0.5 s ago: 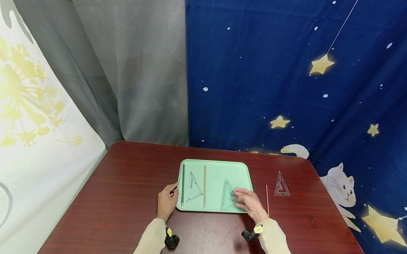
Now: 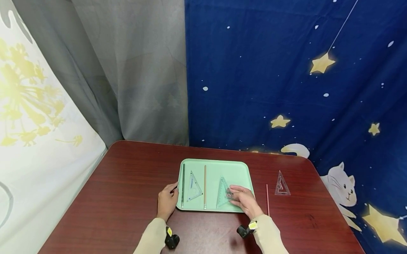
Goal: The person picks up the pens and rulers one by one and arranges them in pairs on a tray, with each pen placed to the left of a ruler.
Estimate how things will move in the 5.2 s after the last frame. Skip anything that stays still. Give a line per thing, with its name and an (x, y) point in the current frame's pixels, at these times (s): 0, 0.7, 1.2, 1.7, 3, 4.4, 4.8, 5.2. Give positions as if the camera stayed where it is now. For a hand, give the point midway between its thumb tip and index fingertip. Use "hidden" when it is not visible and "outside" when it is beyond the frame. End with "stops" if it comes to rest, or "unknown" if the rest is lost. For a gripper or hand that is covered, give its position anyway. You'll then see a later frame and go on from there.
green triangle ruler: (224, 194) (219, 192) stops
right hand: (228, 193) (222, 190) (221, 190) (220, 189) (217, 190) (215, 193) stops

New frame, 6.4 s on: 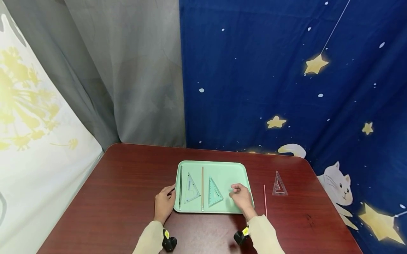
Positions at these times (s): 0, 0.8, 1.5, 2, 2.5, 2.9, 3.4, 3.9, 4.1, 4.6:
red pencil: (266, 209) (266, 209) (266, 209) (266, 209) (268, 215) (275, 220) (273, 218) (271, 217) (270, 217) (266, 215)
right hand: (227, 192) (238, 195) (250, 198) (254, 201) (258, 205) (262, 208) (265, 209) (263, 210) (262, 209) (259, 208)

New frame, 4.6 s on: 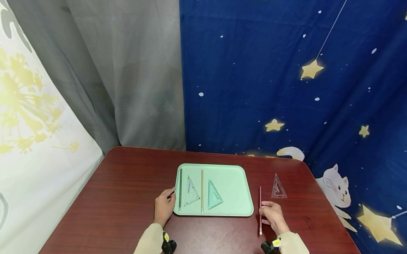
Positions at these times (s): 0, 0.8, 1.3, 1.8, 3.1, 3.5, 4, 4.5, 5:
red pencil: (260, 210) (252, 204) (245, 200) (241, 198) (229, 192) (227, 192) stops
right hand: (258, 210) (248, 203) (243, 200) (238, 198) (227, 191) (224, 192) stops

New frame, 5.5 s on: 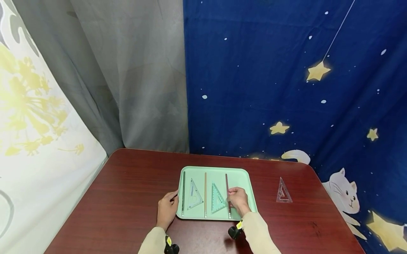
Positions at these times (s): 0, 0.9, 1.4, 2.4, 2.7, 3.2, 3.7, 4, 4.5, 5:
right hand: (224, 195) (226, 195) (231, 195) (240, 195) (243, 194) (249, 195) (259, 197) (263, 197) (269, 194) (275, 195)

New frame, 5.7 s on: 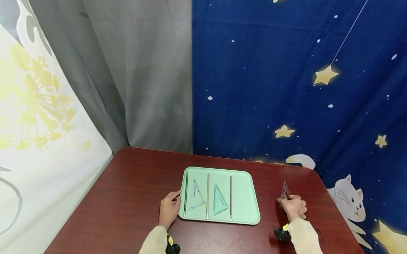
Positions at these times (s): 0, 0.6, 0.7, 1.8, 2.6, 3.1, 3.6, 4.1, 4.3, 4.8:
clear triangle ruler: (286, 193) (285, 194) (285, 194) (274, 204) (268, 204) (264, 200) (256, 198) (248, 200) (246, 201) (245, 202)
right hand: (281, 200) (280, 202) (281, 202) (276, 205) (267, 202) (263, 198) (257, 198) (250, 197) (248, 198) (247, 200)

